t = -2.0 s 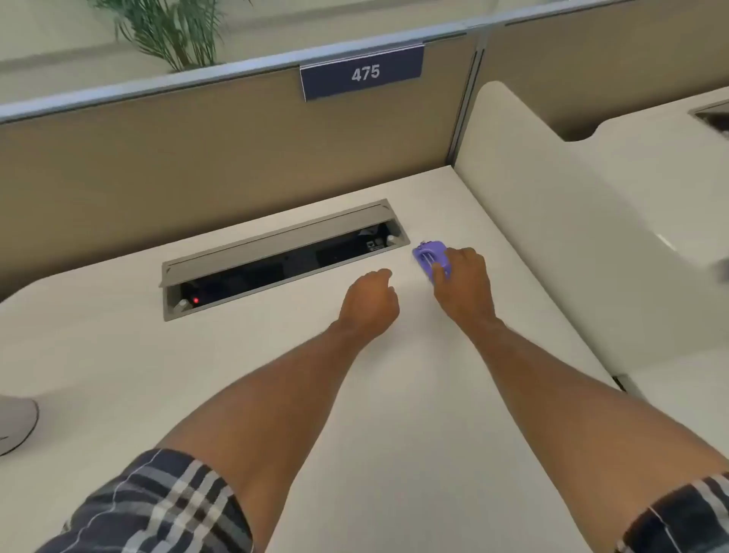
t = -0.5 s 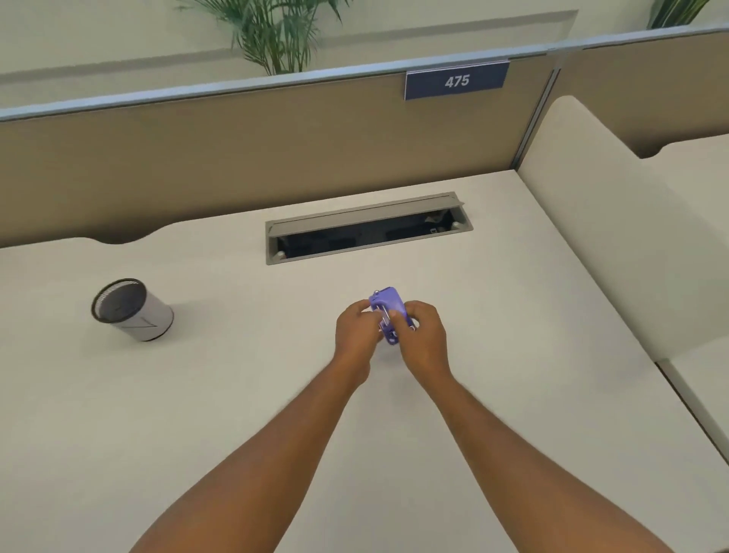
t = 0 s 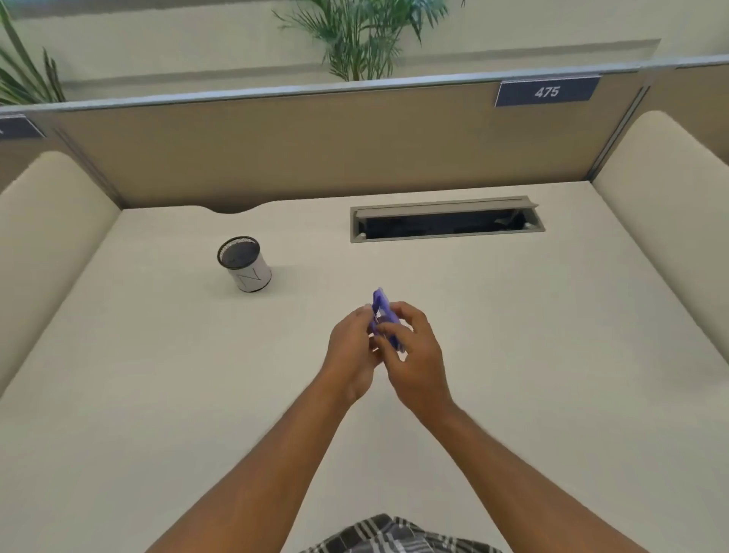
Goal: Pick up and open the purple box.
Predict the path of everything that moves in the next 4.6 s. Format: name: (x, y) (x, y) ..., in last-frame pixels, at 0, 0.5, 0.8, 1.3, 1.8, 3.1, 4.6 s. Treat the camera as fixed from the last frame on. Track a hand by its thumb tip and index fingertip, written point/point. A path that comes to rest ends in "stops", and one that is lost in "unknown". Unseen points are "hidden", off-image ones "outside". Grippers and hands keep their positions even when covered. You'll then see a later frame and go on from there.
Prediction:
purple box (hole punch): (385, 316) (347, 336) (348, 332) (344, 327) (346, 330) (350, 330) (351, 337)
left hand: (369, 311)/(386, 309) (326, 314)/(367, 322) (333, 316)/(371, 319) (329, 312)/(365, 316) (327, 311)/(359, 310) (328, 310)/(356, 308) (330, 312)/(348, 309)
right hand: (383, 338)/(375, 326) (349, 367)/(347, 354) (347, 361)/(349, 353) (347, 354)/(346, 350) (373, 356)/(363, 338) (352, 289)/(349, 296) (324, 295)/(321, 301)

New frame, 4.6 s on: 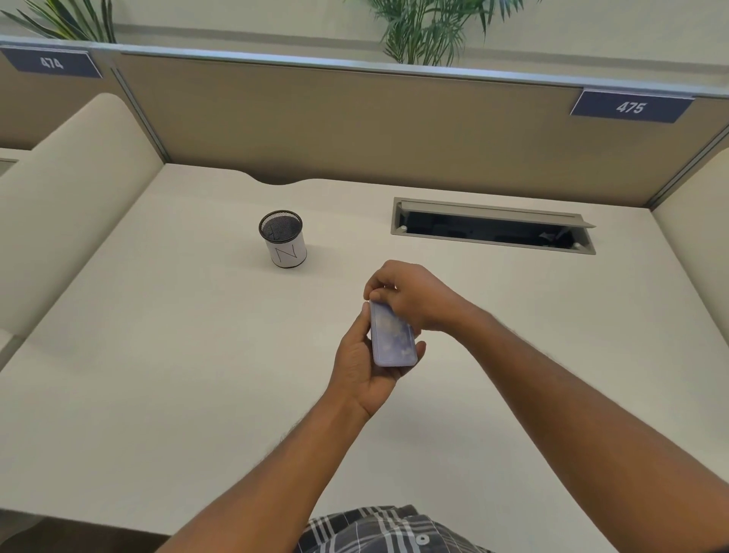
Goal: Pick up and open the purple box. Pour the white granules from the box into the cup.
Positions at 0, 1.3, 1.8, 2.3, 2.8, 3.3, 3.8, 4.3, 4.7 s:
purple box (hole punch): (393, 335) (373, 315) (363, 314) (364, 314) (361, 315) (338, 304) (314, 295) (310, 287) (287, 262)
translucent plastic lid: (393, 335) (377, 312) (371, 309) (395, 293) (408, 289) (400, 289) (397, 331) (401, 341) (410, 340)
left hand: (374, 306)/(394, 306) (361, 295)/(389, 300) (349, 298)/(380, 304) (341, 298)/(370, 294) (337, 299)/(367, 295) (317, 295)/(340, 288) (298, 285)/(317, 279) (295, 280)/(314, 274) (271, 256)/(278, 245)
right hand: (371, 288)/(367, 293) (365, 364)/(371, 318) (366, 349)/(363, 325) (401, 312)/(392, 296) (430, 302)/(418, 289) (419, 295)/(404, 289) (402, 340)/(396, 338) (409, 346)/(406, 348) (342, 286)/(343, 279)

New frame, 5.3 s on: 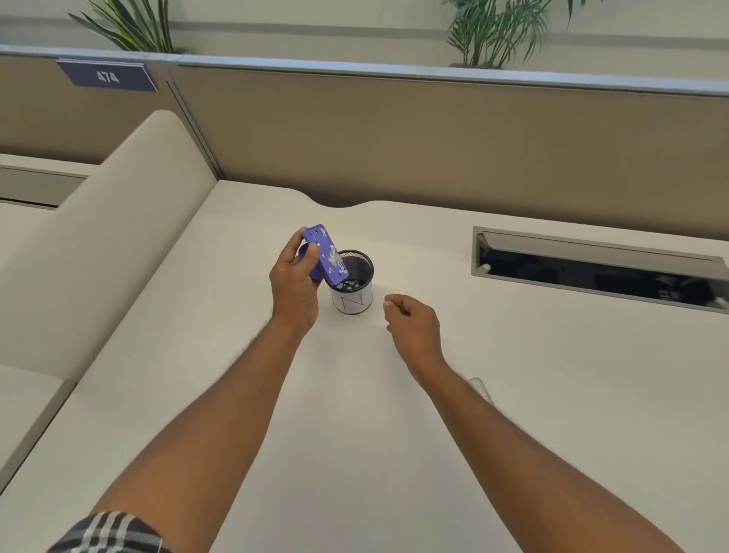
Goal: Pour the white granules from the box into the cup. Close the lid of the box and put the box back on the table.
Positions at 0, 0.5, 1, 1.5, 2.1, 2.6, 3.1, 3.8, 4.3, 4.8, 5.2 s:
purple box (hole punch): (325, 254) (327, 251) (331, 248) (331, 242) (331, 245) (338, 252) (334, 249) (334, 267) (387, 354) (416, 405) (435, 416)
translucent plastic lid: (481, 391) (481, 391) (481, 391) hidden hidden hidden hidden hidden (459, 397) (468, 417) (474, 399)
left hand: (317, 251)/(309, 234) (323, 247)/(316, 228) (328, 245)/(324, 221) (326, 244)/(323, 218) (322, 243)/(319, 219) (323, 247)/(331, 228) (328, 249)/(323, 224) (317, 265)/(319, 248) (367, 347)/(377, 330) (394, 395)/(406, 376) (409, 405)/(424, 386)
right hand: (387, 305)/(378, 306) (389, 303)/(380, 308) (383, 288)/(372, 283) (357, 292)/(349, 260) (365, 287)/(352, 264) (344, 275)/(335, 227) (409, 279)/(380, 252) (447, 361)/(462, 345) (475, 423)/(476, 397) (486, 464)/(487, 420) (507, 434)/(508, 426)

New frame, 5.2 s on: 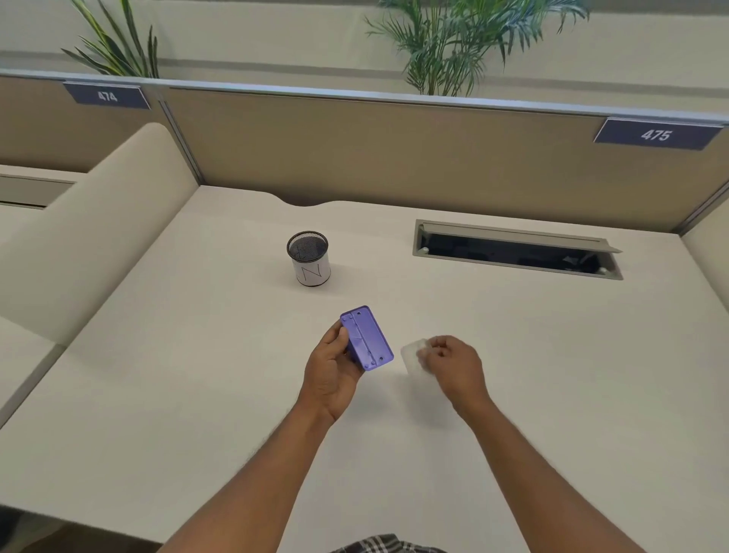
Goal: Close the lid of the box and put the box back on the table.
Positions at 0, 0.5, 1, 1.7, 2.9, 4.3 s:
purple box (hole punch): (367, 337) (391, 338) (388, 331) (390, 331) (387, 326) (393, 314)
translucent plastic lid: (417, 358) (413, 320) (394, 321) (393, 327) (388, 325) (396, 311)
left hand: (347, 330)/(358, 315) (376, 328)/(386, 314) (376, 321)/(386, 306) (375, 305)/(390, 305) (363, 299)/(378, 298) (369, 296)/(379, 297)
right hand: (424, 353)/(425, 348) (418, 311)/(416, 311) (387, 332)/(385, 311) (388, 339)/(385, 313) (412, 337)/(404, 342) (398, 338)/(403, 310)

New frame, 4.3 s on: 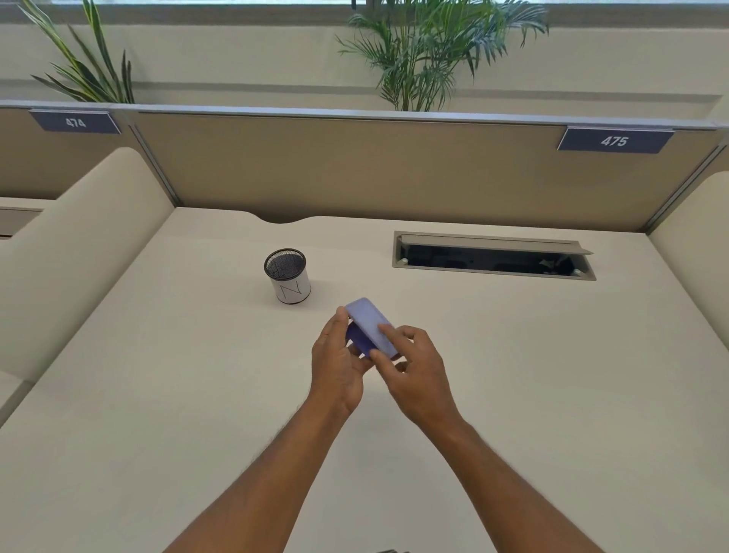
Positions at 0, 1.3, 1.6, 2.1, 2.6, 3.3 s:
purple box (hole punch): (370, 328) (389, 336) (413, 331) (494, 337) (589, 316) (624, 301)
left hand: (346, 312)/(357, 312) (366, 326)/(374, 312) (408, 347)/(408, 323) (480, 350)/(485, 332) (570, 317)/(580, 322) (619, 309)/(617, 312)
right hand: (376, 353)/(380, 324) (421, 346)/(403, 336) (439, 354)/(427, 343) (520, 348)/(509, 336) (603, 330)/(600, 317) (647, 314)/(627, 303)

